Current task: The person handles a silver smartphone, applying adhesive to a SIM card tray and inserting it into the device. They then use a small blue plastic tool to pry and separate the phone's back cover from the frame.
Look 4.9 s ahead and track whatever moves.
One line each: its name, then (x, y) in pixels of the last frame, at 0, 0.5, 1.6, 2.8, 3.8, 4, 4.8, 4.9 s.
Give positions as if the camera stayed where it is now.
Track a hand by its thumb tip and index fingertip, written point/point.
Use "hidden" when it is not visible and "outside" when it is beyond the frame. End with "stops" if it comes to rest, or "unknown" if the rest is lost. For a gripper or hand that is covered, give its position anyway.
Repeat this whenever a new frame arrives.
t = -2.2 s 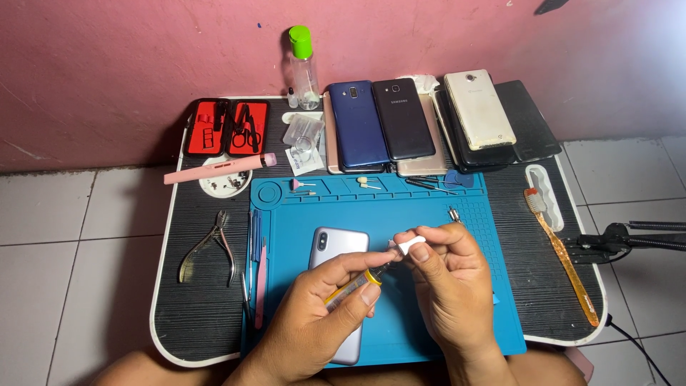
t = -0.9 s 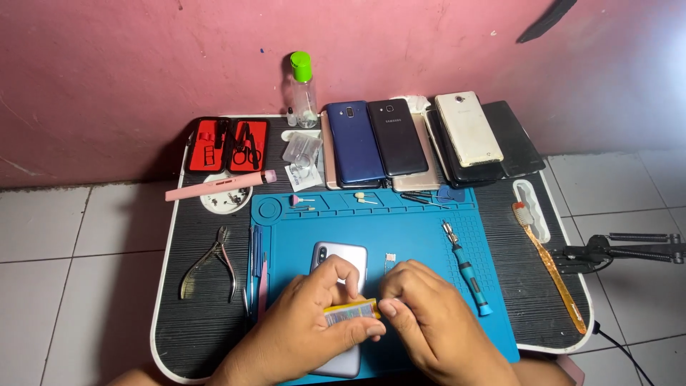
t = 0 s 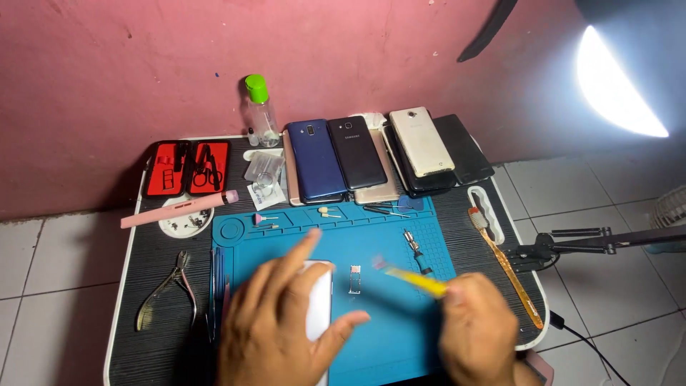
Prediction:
yellow glue tube: (416, 280) (466, 242) stops
SIM card tray: (355, 280) (355, 280) (354, 294) (348, 295) (429, 234) stops
left hand: (369, 318)/(331, 275) (343, 327)/(298, 284) (349, 324)/(316, 278) (341, 306)/(347, 296) (340, 304)/(330, 270) (336, 305)/(323, 271) (347, 316)/(302, 273) (344, 319)/(303, 276)
right hand: (457, 294)/(444, 303) (477, 269)/(490, 261) (365, 282)/(370, 286) (356, 301)/(352, 292) (439, 248)/(439, 244) (445, 249)/(443, 247) (448, 256)/(445, 241) (437, 269)/(435, 253)

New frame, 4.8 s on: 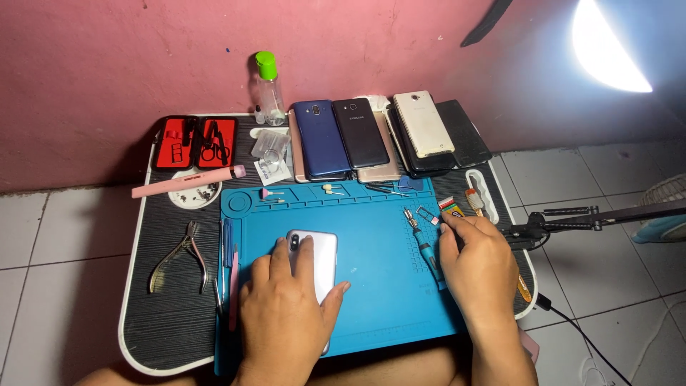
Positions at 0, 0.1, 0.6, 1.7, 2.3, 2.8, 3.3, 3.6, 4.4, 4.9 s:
silver smartphone: (317, 289) (317, 289) (314, 289) (333, 258) (319, 236) (346, 253) (343, 248) (339, 239) (336, 264) (338, 260)
left hand: (347, 284)/(306, 242) (344, 287)/(307, 245) (348, 286)/(299, 228) (299, 225)/(333, 237) (296, 244)/(246, 192) (363, 295)/(325, 194) (330, 265)/(333, 231) (328, 259)/(315, 219) (343, 254)/(340, 221) (344, 254)/(336, 219)
right hand: (445, 231)/(442, 218) (434, 241)/(433, 227) (373, 344)/(368, 306) (359, 251)/(356, 237) (362, 263)/(368, 248) (353, 264)/(327, 254) (373, 252)/(371, 235) (388, 248)/(385, 236) (352, 306)/(362, 311) (351, 302)/(358, 313)

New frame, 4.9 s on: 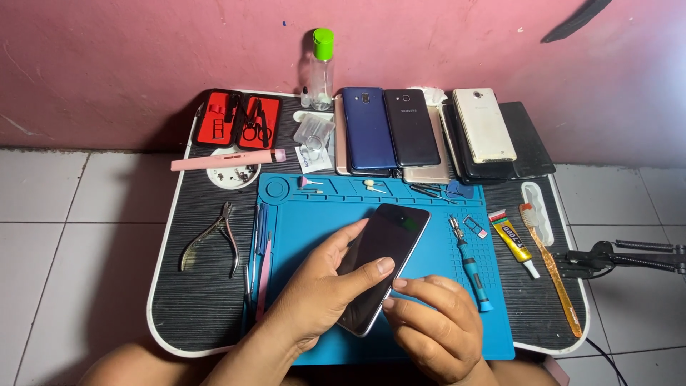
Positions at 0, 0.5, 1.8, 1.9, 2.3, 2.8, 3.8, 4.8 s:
silver smartphone: (382, 268) (375, 270) (165, 214) (123, 210) (133, 198) (145, 194) (347, 270) (343, 268)
left hand: (389, 262)/(378, 219) (385, 260)/(370, 225) (127, 223)/(191, 192) (84, 214)/(159, 188) (103, 192)/(158, 180) (127, 186)/(167, 179) (351, 252)/(362, 260) (350, 247)/(360, 253)
right hand: (392, 316)/(397, 329) (387, 296)/(393, 311) (434, 221)/(434, 202) (375, 237)/(367, 220) (257, 233)/(247, 232) (273, 212)/(266, 212) (496, 199)/(480, 190) (469, 191)/(469, 194)

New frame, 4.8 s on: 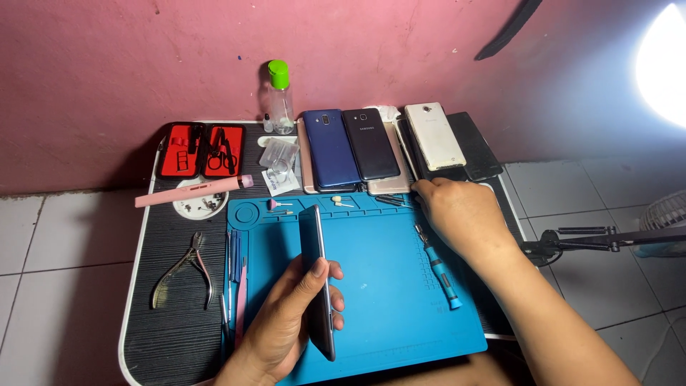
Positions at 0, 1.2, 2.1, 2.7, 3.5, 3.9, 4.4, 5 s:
silver smartphone: (318, 282) (321, 280) (338, 247) (333, 243) (331, 242) (341, 245) (361, 256) (362, 254)
blue plastic pry pick: hidden hidden (386, 249) (388, 260) (376, 259) (383, 256) (398, 252) (404, 226)
left hand: (322, 261)/(334, 266) (326, 260)/(340, 272) (348, 246)/(342, 225) (351, 254)/(331, 218) (351, 256)/(328, 225) (362, 261)/(339, 229) (377, 280)/(360, 252) (384, 279)/(358, 249)
right hand: (430, 196)/(431, 199) (446, 194)/(426, 198) (391, 256)/(389, 246) (391, 260)/(388, 247) (379, 266)/(380, 256) (386, 261)/(388, 252) (402, 256)/(406, 250) (410, 230)/(414, 228)

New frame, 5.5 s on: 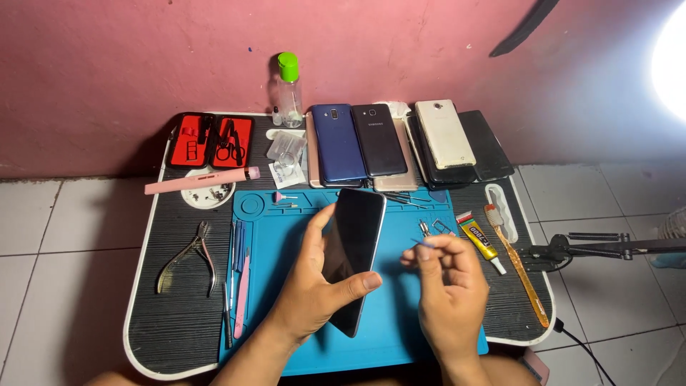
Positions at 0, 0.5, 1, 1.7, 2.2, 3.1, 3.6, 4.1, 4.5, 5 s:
silver smartphone: (353, 261) (349, 286) (322, 243) (327, 260) (334, 261) (355, 270) (358, 274) (366, 278) (340, 261) (349, 247)
blue plastic pry pick: (422, 247) (391, 267) (369, 256) (361, 278) (365, 287) (391, 242) (396, 225) (393, 210) (410, 267) (412, 236)
left hand: (377, 276)/(342, 204) (314, 227)/(377, 244) (328, 233)/(299, 200) (343, 250)/(327, 204) (354, 257)/(327, 206) (384, 276)/(326, 199) (387, 285)/(337, 199) (391, 300)/(350, 209) (332, 247)/(332, 200) (282, 231)/(346, 219)
right hand: (427, 247)/(428, 243) (395, 270)/(395, 266) (376, 255)/(373, 253) (362, 280)/(359, 261) (370, 280)/(371, 273) (392, 238)/(408, 242) (404, 217)/(418, 224) (402, 206)/(415, 207) (415, 278)/(400, 255) (385, 259)/(388, 249)

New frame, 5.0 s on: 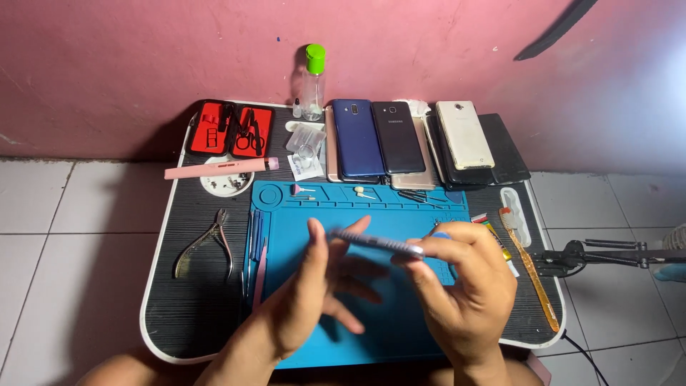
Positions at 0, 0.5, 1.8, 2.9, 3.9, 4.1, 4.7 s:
silver smartphone: (374, 243) (358, 254) (359, 243) (360, 242) (341, 250) (348, 258) (356, 258)
blue plastic pry pick: (441, 236) hidden (396, 243) (402, 208) hidden hidden (413, 273)
left hand: (310, 224)/(368, 216) (389, 279)/(338, 184) (398, 255)/(328, 199) (391, 262)/(328, 200) (347, 233)/(329, 184) (365, 252)/(314, 182) (383, 268)/(345, 221)
right hand: (412, 257)/(415, 247) (412, 252)/(399, 227) (397, 245)/(405, 245) (407, 211)/(412, 203) (410, 270)/(385, 280) (429, 265)/(393, 263) (418, 282)/(421, 272)

